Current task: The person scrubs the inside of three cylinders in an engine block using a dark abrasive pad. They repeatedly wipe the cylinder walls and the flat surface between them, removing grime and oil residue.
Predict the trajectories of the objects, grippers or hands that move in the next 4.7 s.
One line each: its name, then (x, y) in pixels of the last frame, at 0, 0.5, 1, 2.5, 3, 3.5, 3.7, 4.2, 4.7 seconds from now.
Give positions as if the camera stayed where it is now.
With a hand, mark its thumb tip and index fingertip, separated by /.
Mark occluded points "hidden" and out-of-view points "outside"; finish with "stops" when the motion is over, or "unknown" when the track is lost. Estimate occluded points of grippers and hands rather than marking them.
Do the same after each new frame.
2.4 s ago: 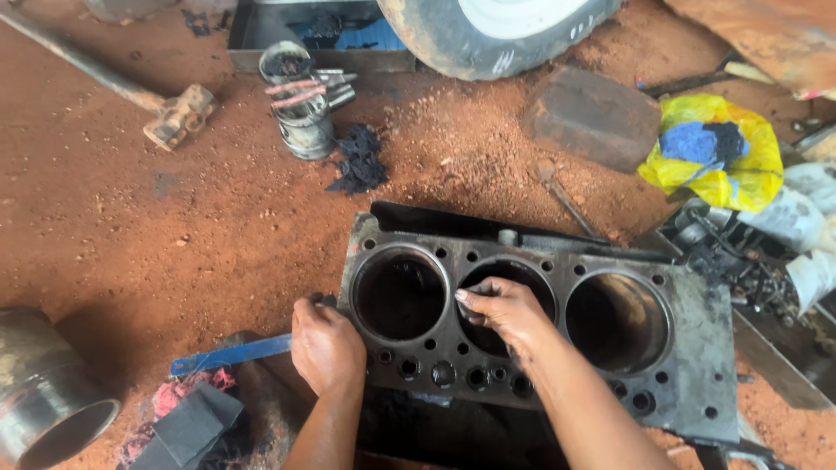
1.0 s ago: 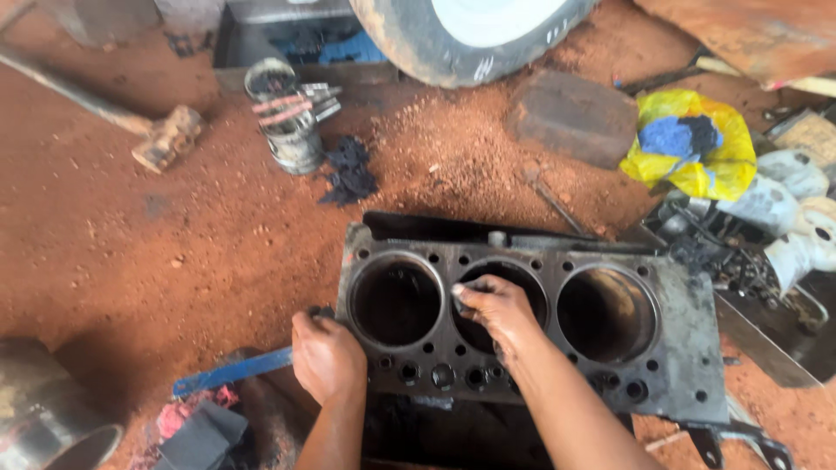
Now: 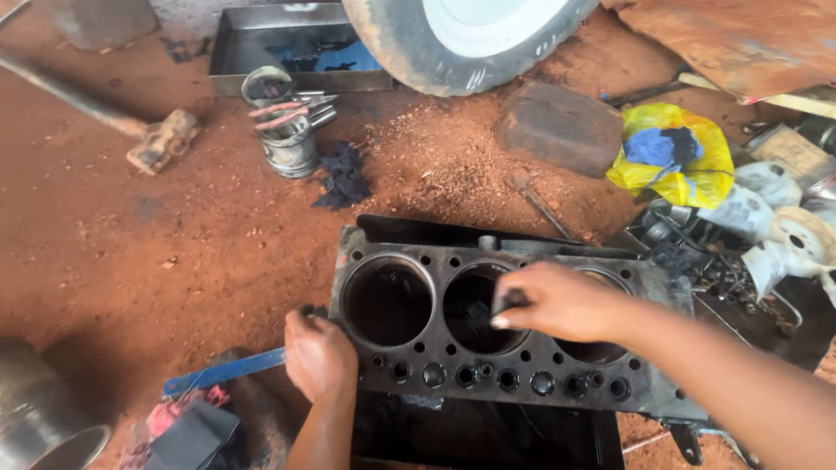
dark folded abrasive pad: (509, 302) (548, 347) (536, 288) (618, 302) (629, 294) (628, 299) (617, 299) (568, 297) (531, 295)
small dark abrasive piece: (313, 312) (308, 301) (488, 291) (570, 296) (575, 309) (563, 313) (562, 308) (313, 277) (364, 294)
left hand: (310, 319)/(307, 314) (308, 305)/(302, 304) (488, 282)/(489, 269) (575, 300)/(574, 276) (607, 325)/(605, 280) (602, 323)/(585, 292) (595, 327)/(580, 297) (313, 292)/(326, 269) (246, 413)/(252, 403)
right hand: (498, 328)/(509, 320) (523, 371)/(539, 366) (524, 304)/(516, 301) (593, 323)/(589, 308) (609, 313)/(601, 312) (603, 314)/(609, 311) (589, 306)/(586, 311) (552, 319)/(545, 291) (520, 309)/(517, 298)

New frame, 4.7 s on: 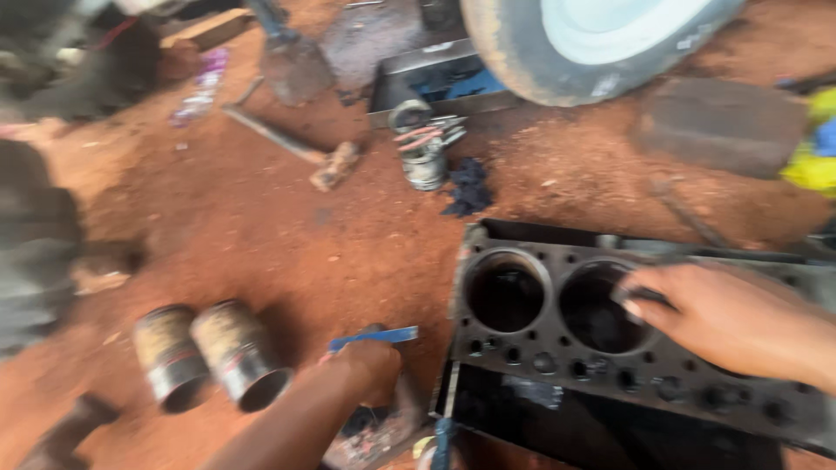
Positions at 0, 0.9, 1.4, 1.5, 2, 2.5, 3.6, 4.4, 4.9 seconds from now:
dark folded abrasive pad: (640, 298) (605, 300) (622, 307) (631, 311) outside outside outside outside outside
small dark abrasive piece: (473, 289) (579, 326) (604, 327) (602, 333) (592, 355) (616, 343) (628, 301) (632, 326) (600, 273)
left hand: (376, 387)/(380, 381) (609, 348)/(578, 313) (608, 335)/(595, 315) (608, 343)/(604, 323) (592, 363)/(592, 356) (628, 360)/(620, 353) (636, 297)/(625, 299) (645, 339)/(632, 332) (619, 268)/(612, 271)
right hand: (627, 310)/(626, 301) (597, 298)/(578, 303) (610, 303)/(602, 313) (618, 304)/(606, 317) (813, 307)/outside (823, 314)/outside (821, 313)/outside stops

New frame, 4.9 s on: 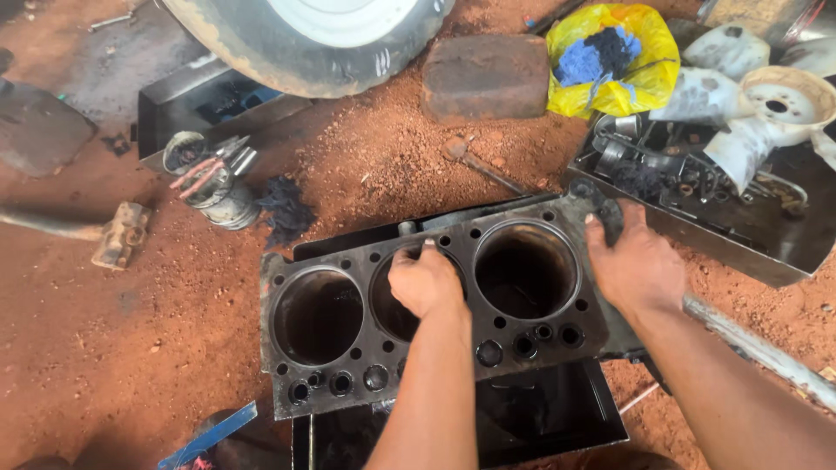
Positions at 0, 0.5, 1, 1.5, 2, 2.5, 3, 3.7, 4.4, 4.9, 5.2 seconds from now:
dark folded abrasive pad: (607, 218) (610, 215) (606, 219) (603, 216) (438, 267) (382, 321) (389, 318) (389, 313) (403, 307) (400, 291) (403, 268)
small dark abrasive piece: (415, 251) (457, 273) (458, 302) (377, 276) (372, 327) (368, 331) (351, 333) (341, 331) (340, 337) stops
left hand: (428, 239)/(426, 244) (470, 278)/(463, 279) (468, 319)/(459, 311) (393, 275)/(382, 274) (362, 315)/(370, 311) (353, 308)/(374, 308) (363, 321)/(378, 321) (354, 316)/(347, 319) (342, 329)/(332, 328) (341, 327)/(335, 334) (342, 329)/(335, 336)
right hand: (590, 219)/(627, 199) (590, 222)/(630, 204) (589, 221)/(626, 204) (588, 221)/(630, 202) (420, 279)/(431, 260) (378, 339)/(370, 309) (386, 314)/(394, 307) (381, 319)/(383, 306) (388, 325)/(396, 320) (389, 302)/(395, 296) (396, 260)/(405, 261)

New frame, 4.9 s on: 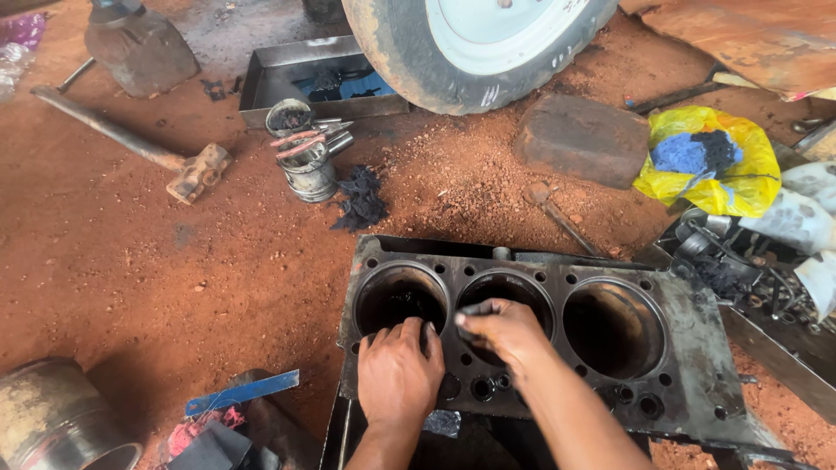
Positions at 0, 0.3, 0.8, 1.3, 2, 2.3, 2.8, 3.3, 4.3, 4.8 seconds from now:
dark folded abrasive pad: (473, 311) (481, 289) (494, 285) (468, 315) (489, 286) (475, 330) (484, 341) (614, 315) (593, 337) (590, 330)
right hand: (460, 318)/(465, 313) (478, 280)/(484, 283) (495, 274)/(501, 278) (455, 318)/(460, 316) (482, 282)/(485, 286) (466, 350)/(472, 344) (479, 364)/(482, 354) (594, 315)/(592, 307) (575, 353)/(577, 340) (575, 339)/(576, 338)

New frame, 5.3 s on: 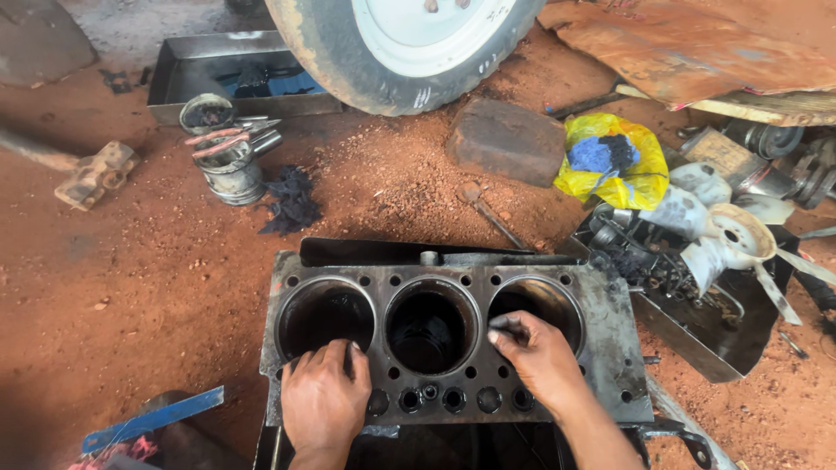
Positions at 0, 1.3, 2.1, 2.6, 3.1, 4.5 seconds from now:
dark folded abrasive pad: (506, 325) (600, 324) (595, 310) (565, 284) (547, 283) (582, 286)
left hand: (353, 348)/(345, 354) (352, 351)/(341, 352) (352, 351)/(343, 355) (357, 355)/(347, 355) (360, 361)/(349, 360) (370, 355)/(354, 346)
right hand: (492, 338)/(493, 330) (587, 323)/(599, 319) (575, 311)/(601, 312) (552, 291)/(568, 278) (551, 294)/(554, 285) (576, 296)/(581, 281)

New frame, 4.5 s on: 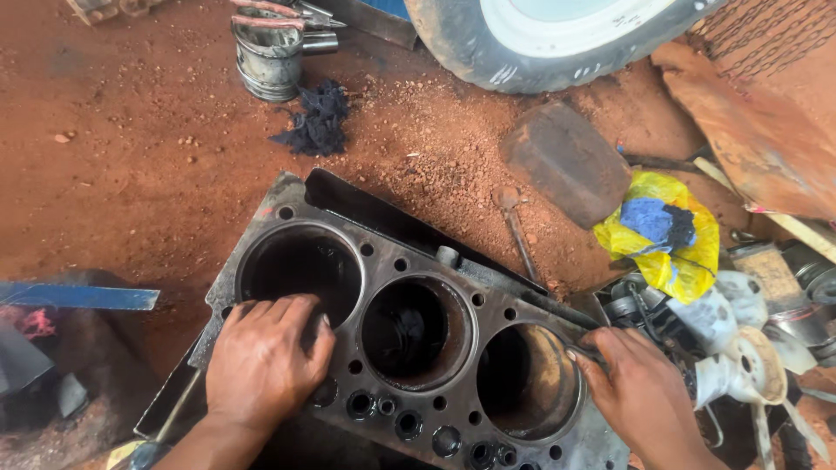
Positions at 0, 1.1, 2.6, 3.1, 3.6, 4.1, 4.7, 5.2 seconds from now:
dark folded abrasive pad: (588, 354) (587, 350) (569, 333) (605, 343) (586, 341) (572, 336) (528, 392) (540, 422)
left hand: (326, 324)/(312, 306) (331, 320)/(319, 309) (325, 320)/(314, 308) (328, 323)/(315, 312) (325, 318)/(315, 307) (325, 314)/(311, 299) (526, 367)/(533, 351) (512, 330)/(523, 312)
right hand: (576, 361)/(590, 348) (584, 358)/(590, 341) (565, 347)/(572, 331) (590, 344)/(616, 346) (565, 351)/(590, 341) (558, 341)/(576, 326) (524, 397)/(534, 379) (530, 422)/(539, 408)

